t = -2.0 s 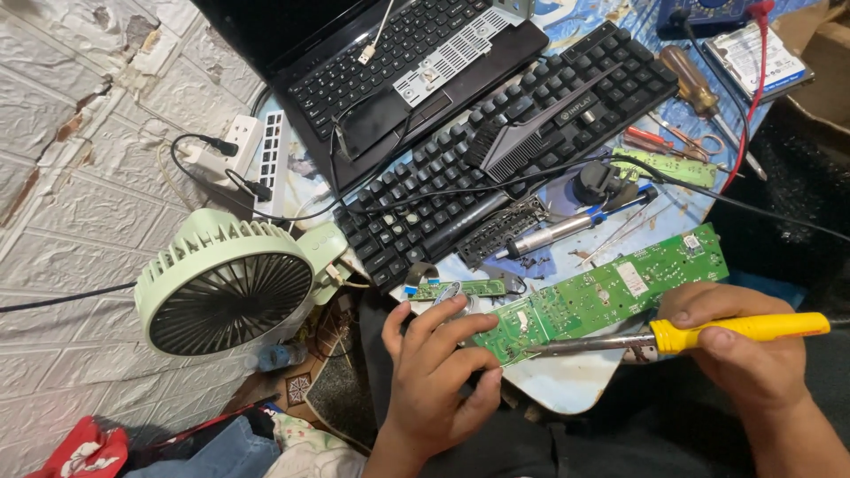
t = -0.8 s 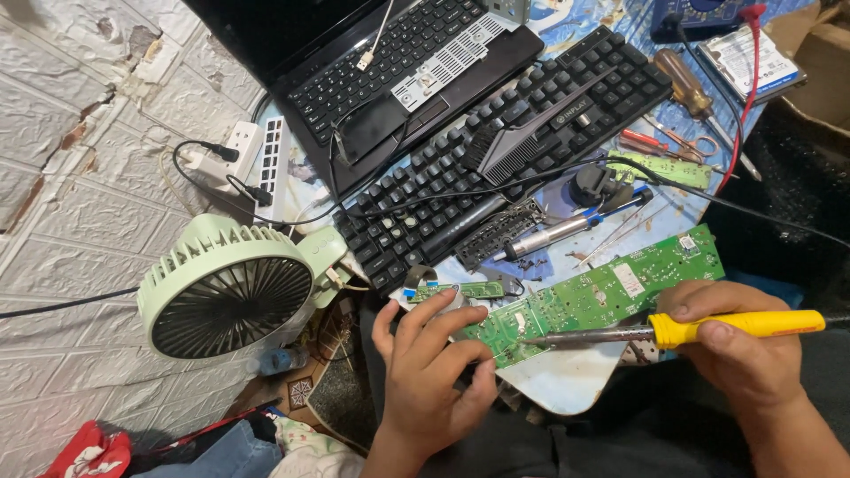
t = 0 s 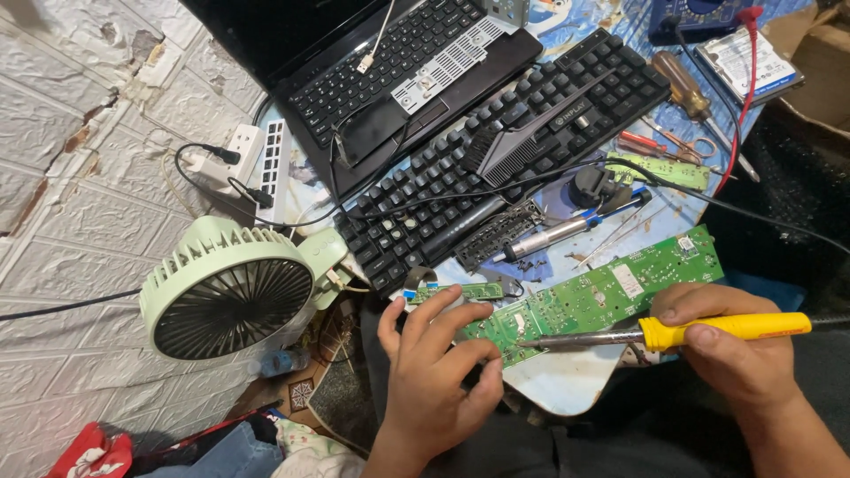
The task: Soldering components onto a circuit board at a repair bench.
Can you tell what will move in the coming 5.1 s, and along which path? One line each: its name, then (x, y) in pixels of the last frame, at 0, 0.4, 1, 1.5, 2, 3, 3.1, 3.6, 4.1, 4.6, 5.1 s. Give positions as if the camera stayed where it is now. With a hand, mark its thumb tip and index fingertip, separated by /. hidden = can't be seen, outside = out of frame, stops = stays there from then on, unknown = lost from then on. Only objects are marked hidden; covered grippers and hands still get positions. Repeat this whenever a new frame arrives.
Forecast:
yellow-handled soldering iron: (665, 333) (673, 327) (675, 319) (666, 326) (664, 326) (662, 323) stops
thin solder wire strand: (509, 351) (488, 336) (475, 322) (501, 329) (505, 328) (503, 322) (504, 322) (498, 318) (503, 319) (489, 315) (477, 322)
left hand: (497, 360)/(492, 366) (473, 341)/(473, 343) (456, 332)/(457, 322) (487, 335)/(481, 331) (491, 336)/(486, 338) (492, 333)/(486, 332) (493, 333)/(487, 332) (487, 328)/(481, 326) (492, 329)/(487, 326) (475, 321)/(469, 318) (460, 327)/(454, 317)

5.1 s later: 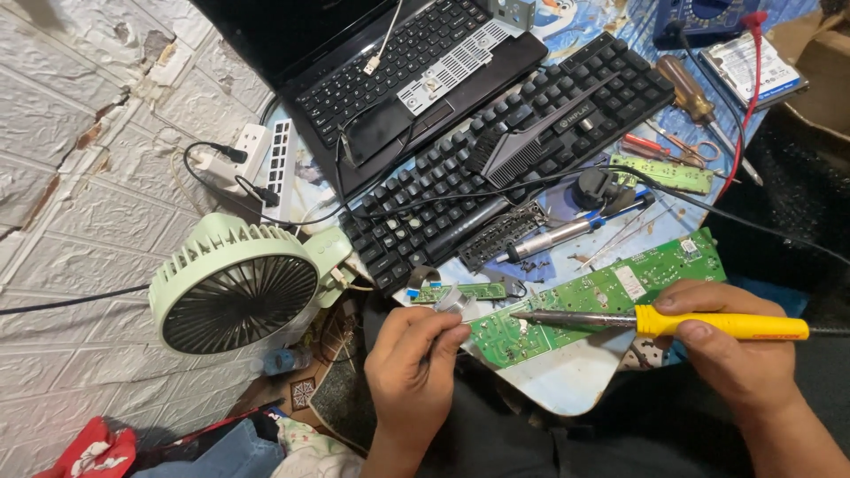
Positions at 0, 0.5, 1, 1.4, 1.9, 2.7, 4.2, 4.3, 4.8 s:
yellow-handled soldering iron: (661, 321) (659, 321) (678, 309) (682, 280) (739, 267) (672, 315) (721, 297) (732, 300) (719, 315)
solder spool with blue and white label: (453, 303) (453, 303) (453, 303) (453, 303) (453, 303) (452, 306) (457, 297) (461, 300) (476, 294)
thin solder wire strand: (479, 321) (480, 325) (464, 317) (462, 320) (466, 319) (470, 330) (458, 336) (464, 336) (483, 320)
left hand: (462, 326)/(457, 317) (464, 330)/(459, 320) (449, 327)/(448, 318) (447, 329)/(450, 322) (453, 329)/(456, 320) (456, 341)/(456, 333) (449, 348)/(449, 339) (454, 346)/(455, 341) (471, 348)/(473, 322)
right hand: (680, 325)/(663, 311) (678, 325)/(662, 310) (707, 307)/(683, 291) (740, 295)/(700, 268) (791, 279)/(771, 253) (703, 320)/(683, 297) (781, 291)/(738, 282) (789, 288)/(751, 284) (770, 303)/(737, 297)

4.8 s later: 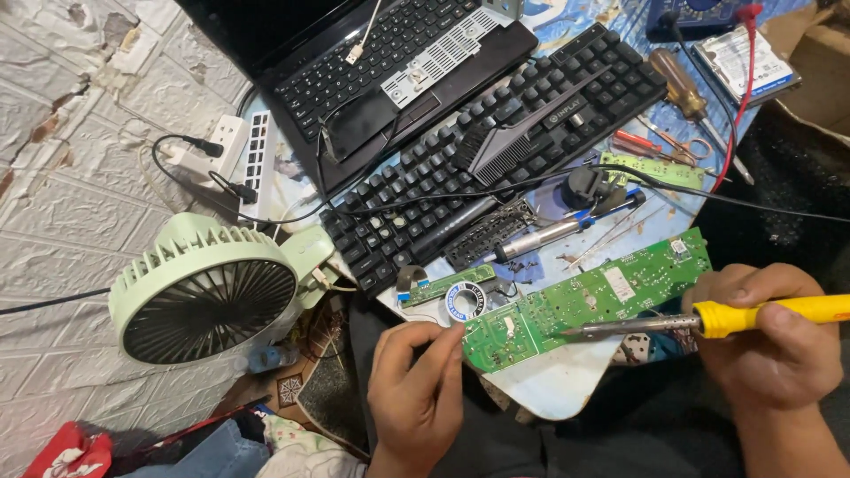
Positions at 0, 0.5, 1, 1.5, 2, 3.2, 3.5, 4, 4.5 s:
yellow-handled soldering iron: (712, 320) (694, 325) (683, 326) stops
thin solder wire strand: (471, 324) (494, 333) (519, 333) (519, 333) (520, 333) (516, 331) (517, 330) (517, 333) (522, 336)
left hand: (459, 354)/(460, 326) (478, 355)/(482, 341) (503, 351)/(504, 343) (505, 352)/(507, 338) (506, 352)/(509, 339) (501, 347)/(504, 338) (502, 345)/(503, 335) (501, 346)/(504, 338) (507, 350)/(510, 344)
right hand: (765, 309)/(731, 301) (735, 322)/(706, 310) (720, 326)/(694, 311) (714, 327)/(690, 312) (714, 327)/(689, 313) (718, 324)/(690, 312) (717, 323)/(691, 309) (722, 321)/(695, 309) (711, 321)/(686, 312)

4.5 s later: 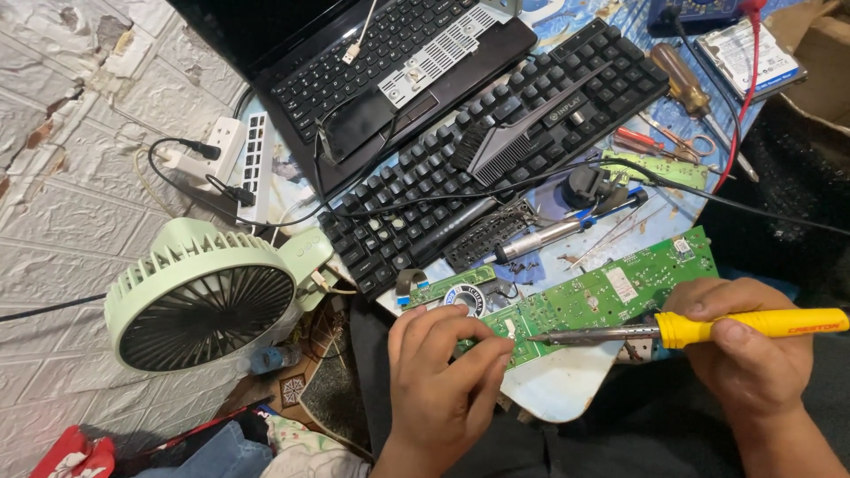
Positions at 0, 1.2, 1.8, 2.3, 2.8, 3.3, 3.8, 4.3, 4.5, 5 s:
thin solder wire strand: (522, 340) (515, 334) (515, 332) (519, 330) (516, 324) (518, 325) (520, 325) (516, 320) (517, 320) (512, 310)
left hand: (507, 355)/(510, 348) (502, 347)/(505, 343) (502, 345)/(505, 337) (508, 343)/(509, 339) (505, 336)/(506, 331) (507, 337)/(507, 331) (508, 336)/(508, 333) (507, 331)/(505, 326) (507, 330)/(507, 325) (494, 322)/(498, 314)

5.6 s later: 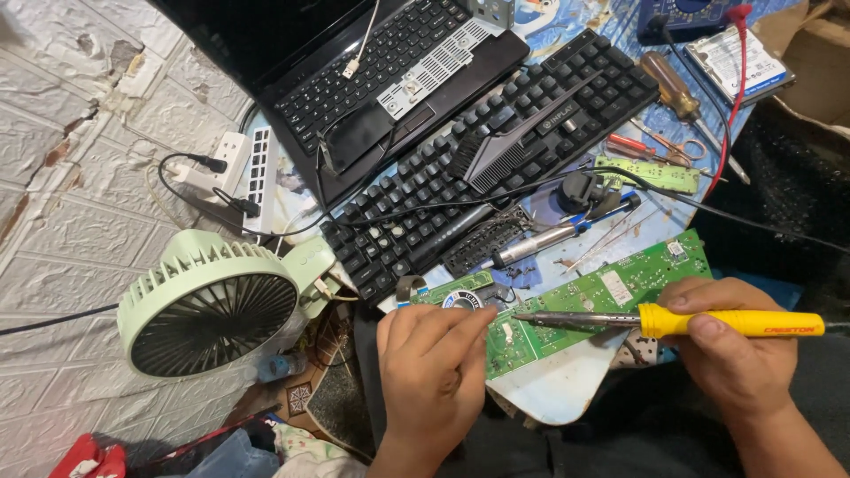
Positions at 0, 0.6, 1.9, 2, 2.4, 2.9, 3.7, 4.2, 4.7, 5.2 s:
yellow-handled soldering iron: (667, 320) (667, 318) (668, 316) (668, 317) (679, 314) (698, 291) (698, 315) (696, 314) (687, 312) (688, 316)
solder spool with blue and white label: (462, 301) (462, 301) (462, 301) (462, 301) (462, 301) (462, 301) (449, 317) (470, 295) stops
thin solder wire strand: (506, 312) (507, 307) (506, 309) (506, 311) (501, 309) (491, 308) (436, 308) (524, 306) (520, 292) (513, 305)
left hand: (482, 330)/(494, 314) (491, 329)/(497, 307) (488, 332)/(495, 309) (488, 332)/(494, 309) (484, 331)/(490, 310) (477, 329)/(481, 311) (416, 312)/(428, 315) (502, 325)/(511, 315) (503, 315)/(509, 291) (498, 329)/(503, 308)
right hand: (694, 319)/(673, 308) (694, 318)/(675, 308) (694, 315)/(674, 305) (695, 315)/(674, 305) (719, 309)/(689, 297) (735, 296)/(716, 281) (741, 306)/(716, 300) (736, 304)/(714, 298) (724, 310)/(699, 298) (728, 313)/(702, 303)

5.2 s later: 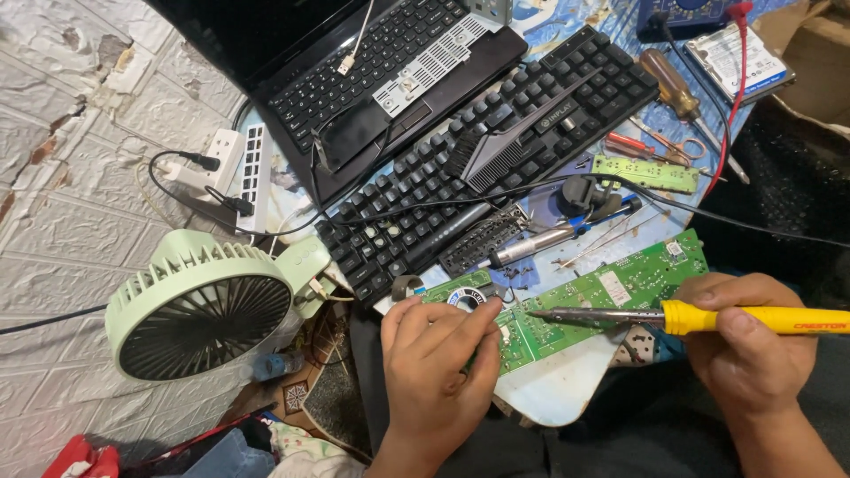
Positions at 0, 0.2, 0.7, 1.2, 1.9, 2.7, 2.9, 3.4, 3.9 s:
right hand: (728, 315)/(702, 304) (730, 316)/(704, 307) (716, 322)/(694, 307) (709, 319)/(687, 308) (708, 321)/(685, 307) (712, 319)/(690, 307) (717, 318)/(693, 306) (714, 316)/(688, 304) (710, 314)/(685, 305)

